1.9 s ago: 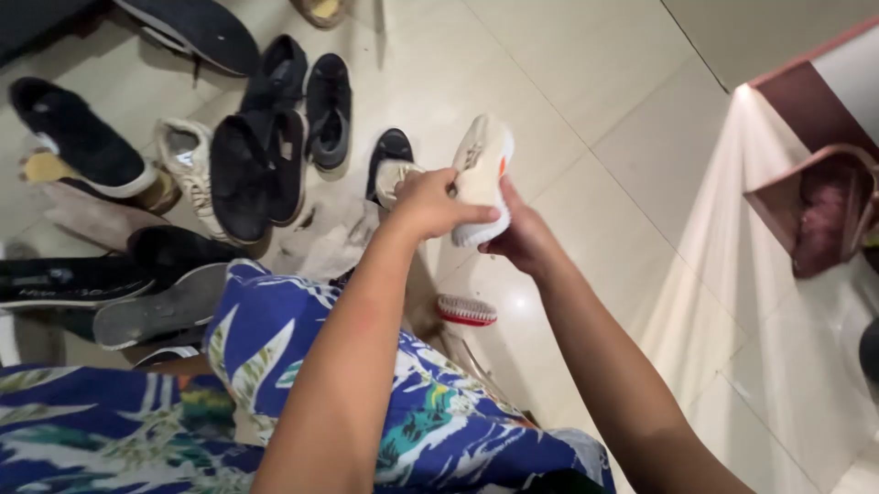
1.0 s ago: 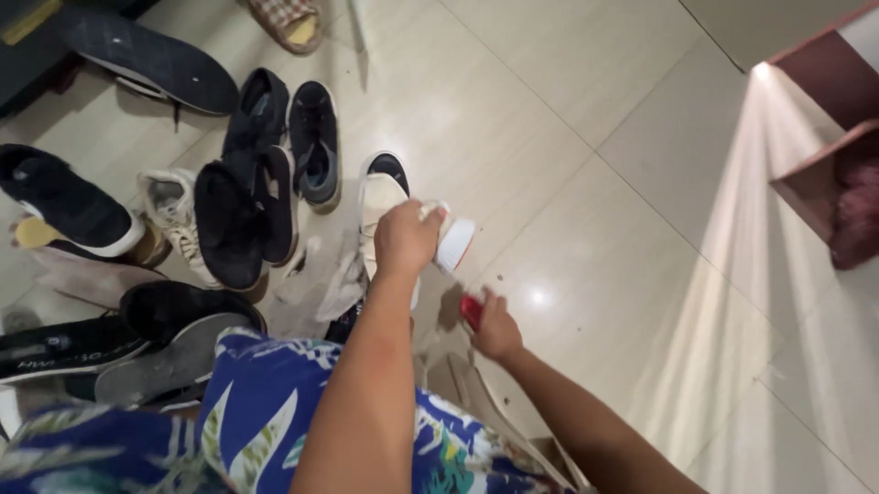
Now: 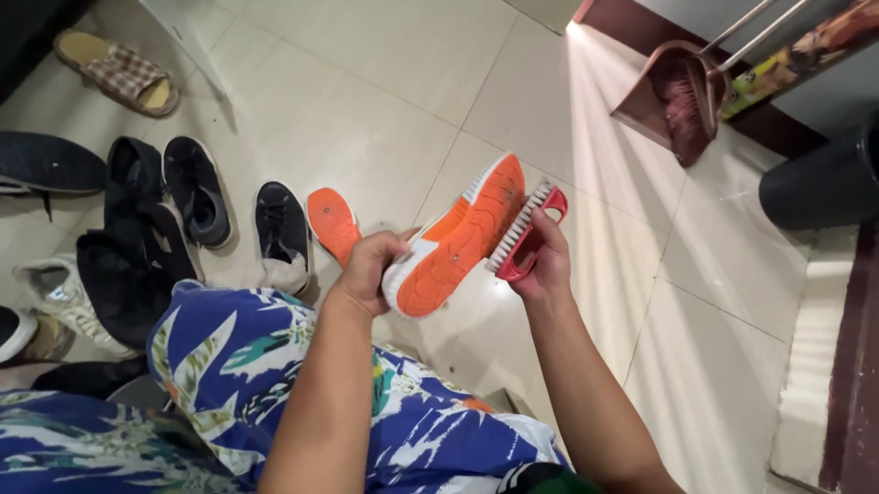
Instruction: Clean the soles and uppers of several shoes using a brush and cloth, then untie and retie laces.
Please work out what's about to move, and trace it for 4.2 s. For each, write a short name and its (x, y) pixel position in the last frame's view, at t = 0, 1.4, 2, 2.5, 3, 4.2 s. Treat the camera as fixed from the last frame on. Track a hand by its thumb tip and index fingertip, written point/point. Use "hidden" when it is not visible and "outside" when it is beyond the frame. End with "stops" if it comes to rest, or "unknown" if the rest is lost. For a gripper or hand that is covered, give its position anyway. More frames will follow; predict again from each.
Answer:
cream sneaker with orange sole: (456, 237) (411, 229) (426, 239) (439, 246) (457, 246) (395, 232)
red scrub brush with white bristles: (527, 232) (477, 199) (494, 199) (493, 198) (494, 203) (459, 237)
left hand: (403, 238)/(450, 230) (395, 215)/(397, 242) (412, 230)/(408, 250) (423, 242)/(417, 265) (437, 245)/(433, 261) (379, 217)/(389, 217)
right hand: (539, 212)/(522, 200) (461, 222)/(508, 164) (479, 219)/(510, 166) (482, 223)/(492, 181) (486, 228)/(500, 181) (440, 260)/(466, 214)

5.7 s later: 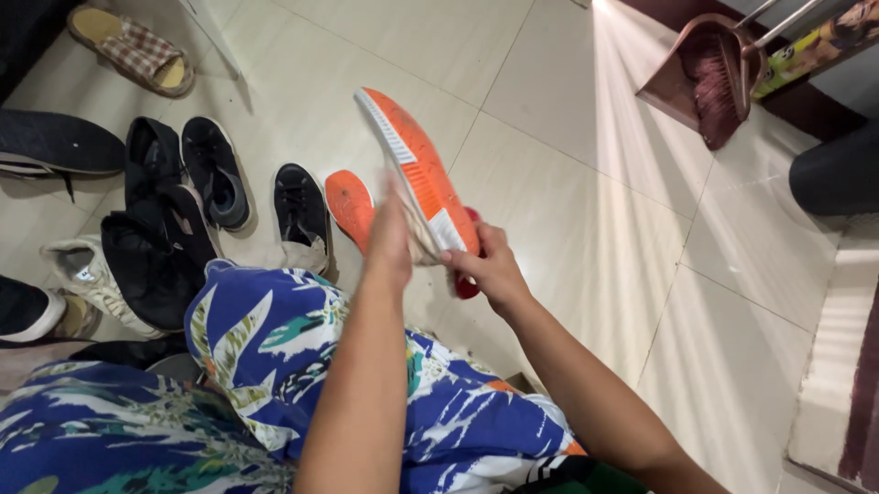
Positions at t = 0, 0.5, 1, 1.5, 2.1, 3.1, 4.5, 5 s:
cream sneaker with orange sole: (416, 178) (376, 188) (395, 173) (447, 188) (462, 200) (456, 225) (457, 219) (460, 213)
red scrub brush with white bristles: (468, 255) (480, 239) (490, 238) (512, 194) (481, 190) (500, 235) (515, 159) (506, 160)
left hand: (389, 180)/(427, 180) (362, 186)/(382, 193) (373, 179)/(401, 176) (422, 190)/(442, 194) (438, 200)/(461, 205) (412, 180)/(426, 186) (427, 181)/(444, 205) (449, 187)/(452, 206)
right hand: (446, 254)/(454, 240) (489, 210)/(506, 184) (482, 246)/(493, 225) (502, 204)/(511, 178) (471, 203)/(481, 171) (477, 188)/(482, 172) (476, 187)/(490, 185) (483, 195)/(492, 194)

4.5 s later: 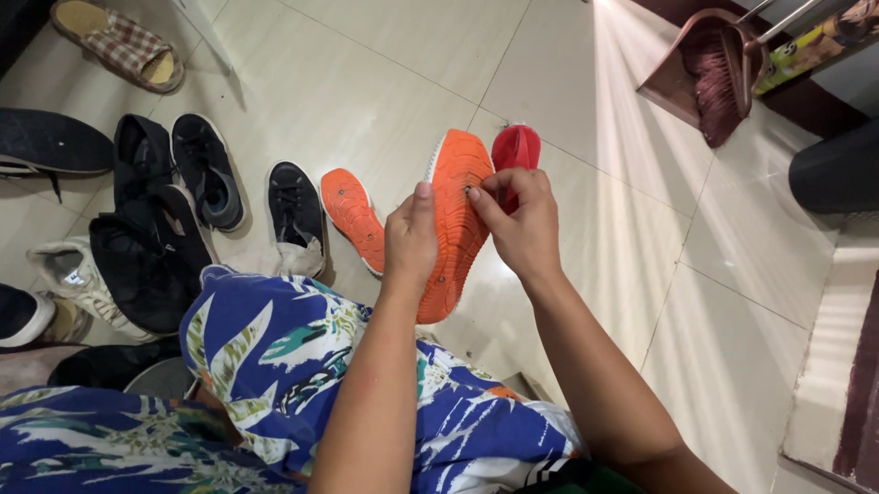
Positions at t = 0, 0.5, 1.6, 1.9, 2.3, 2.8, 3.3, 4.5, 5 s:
cream sneaker with orange sole: (455, 222) (458, 217) (455, 221) (453, 221) (380, 191) (226, 186) (274, 237) (260, 230) (260, 230)
cream sneaker with orange sole: (354, 220) (354, 220) (354, 220) (354, 220) (354, 220) (354, 220) (268, 157) (405, 240) (471, 235)
red scrub brush with white bristles: (515, 161) (506, 162) (509, 159) (507, 158) (490, 197) (404, 220) (409, 209) (482, 151) (482, 127)
left hand: (424, 184)/(441, 208) (447, 191)/(449, 209) (432, 190)/(441, 221) (430, 189)/(440, 217) (335, 132)/(373, 161) (194, 132)/(220, 150) (259, 211)/(223, 220) (391, 178)/(416, 189) (409, 188)/(433, 206)
right hand: (475, 191)/(490, 187) (482, 198)/(491, 197) (477, 195)/(492, 195) (475, 194)/(488, 194) (468, 193)/(471, 191) (356, 262)/(394, 221) (364, 249)/(397, 221) (468, 163)/(481, 115) (463, 153)/(471, 112)

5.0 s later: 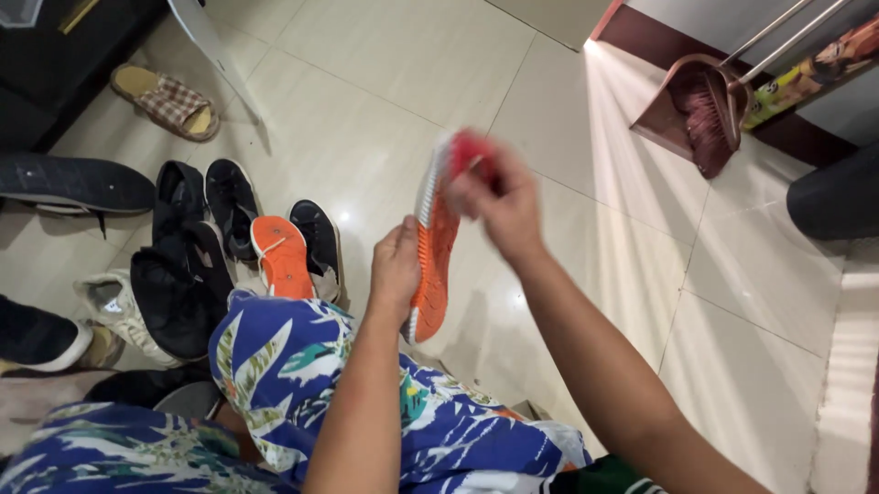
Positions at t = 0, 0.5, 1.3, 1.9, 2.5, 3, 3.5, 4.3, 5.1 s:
cream sneaker with orange sole: (434, 244) (439, 246) (443, 258) (420, 231) (388, 221) (373, 215) (381, 214) (48, 254) (70, 307)
red scrub brush with white bristles: (471, 165) (522, 162) (479, 171) (441, 233) (472, 278) (487, 270) (472, 265) (449, 268) (449, 268)
gray cleaning cloth: (324, 284) (324, 284) (324, 284) (324, 284) (324, 284) (324, 284) (324, 284) (324, 284) (244, 306)
left hand: (409, 219)/(432, 235) (409, 222)/(435, 234) (437, 234)/(452, 249) (389, 212)/(416, 218) (341, 206)/(374, 193) (327, 211)/(357, 192) (331, 208)/(366, 190) outside/(22, 218) (68, 307)/(71, 296)
right hand: (456, 187)/(461, 152) (512, 150)/(521, 129) (472, 172)/(470, 149) (441, 242)/(447, 216) (460, 289)/(468, 267) (475, 280)/(487, 259) (462, 277)/(465, 255) (355, 293)/(356, 274) (246, 276)/(246, 276)

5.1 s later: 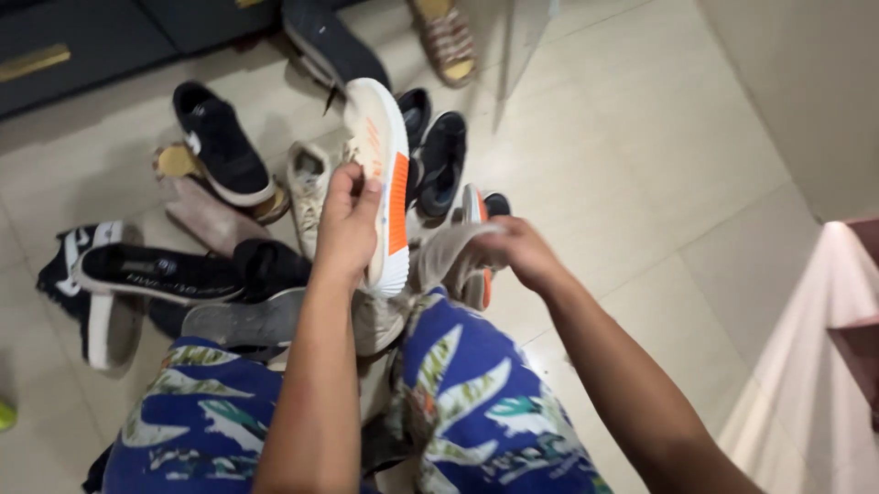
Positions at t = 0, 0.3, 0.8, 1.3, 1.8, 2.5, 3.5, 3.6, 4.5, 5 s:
cream sneaker with orange sole: (380, 185) (510, 169) (729, 255) (652, 274) (633, 255) (624, 275) (623, 324) (637, 329) (660, 327) (661, 339)
gray cleaning cloth: (450, 257) (627, 234) (694, 333) (643, 312) (651, 318) (671, 232) (696, 240) (691, 231) (722, 247) (706, 250)
left hand: (370, 181)/(371, 172) (504, 147)/(497, 132) (697, 250)/(714, 249) (653, 269)/(664, 262) (613, 250)/(630, 242) (620, 264)/(637, 258) (649, 276)/(658, 270) (671, 288)/(676, 283) (681, 312)/(679, 309) (683, 339)/(686, 297)
right hand: (481, 238)/(474, 236) (702, 260)/(673, 214) (692, 336)/(742, 296) (692, 262)/(683, 256) (632, 348)/(683, 299) (674, 230)/(680, 222) (693, 273)/(726, 225) (701, 246)/(712, 201) (735, 278)/(755, 217) (741, 249)/(724, 230)

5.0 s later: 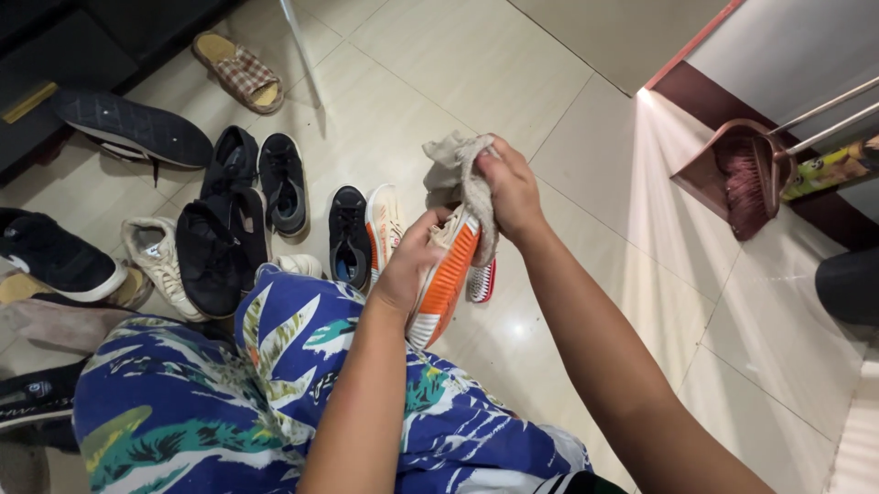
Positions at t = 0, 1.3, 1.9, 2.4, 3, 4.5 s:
cream sneaker with orange sole: (449, 261) (429, 228) (452, 252) (451, 243) (477, 243) (394, 212)
gray cleaning cloth: (466, 172) (503, 165) (451, 163) (476, 122) (479, 146) (497, 217)
left hand: (456, 253)/(460, 217) (427, 187)/(396, 182) (467, 222)/(429, 189) (456, 215)/(427, 187) (487, 241)/(454, 191) (374, 186)/(381, 209)
right hand: (484, 159)/(467, 149) (522, 171)/(518, 147) (461, 122)/(452, 115) (526, 110)/(498, 106) (515, 117)/(494, 120) (545, 205)/(533, 175)

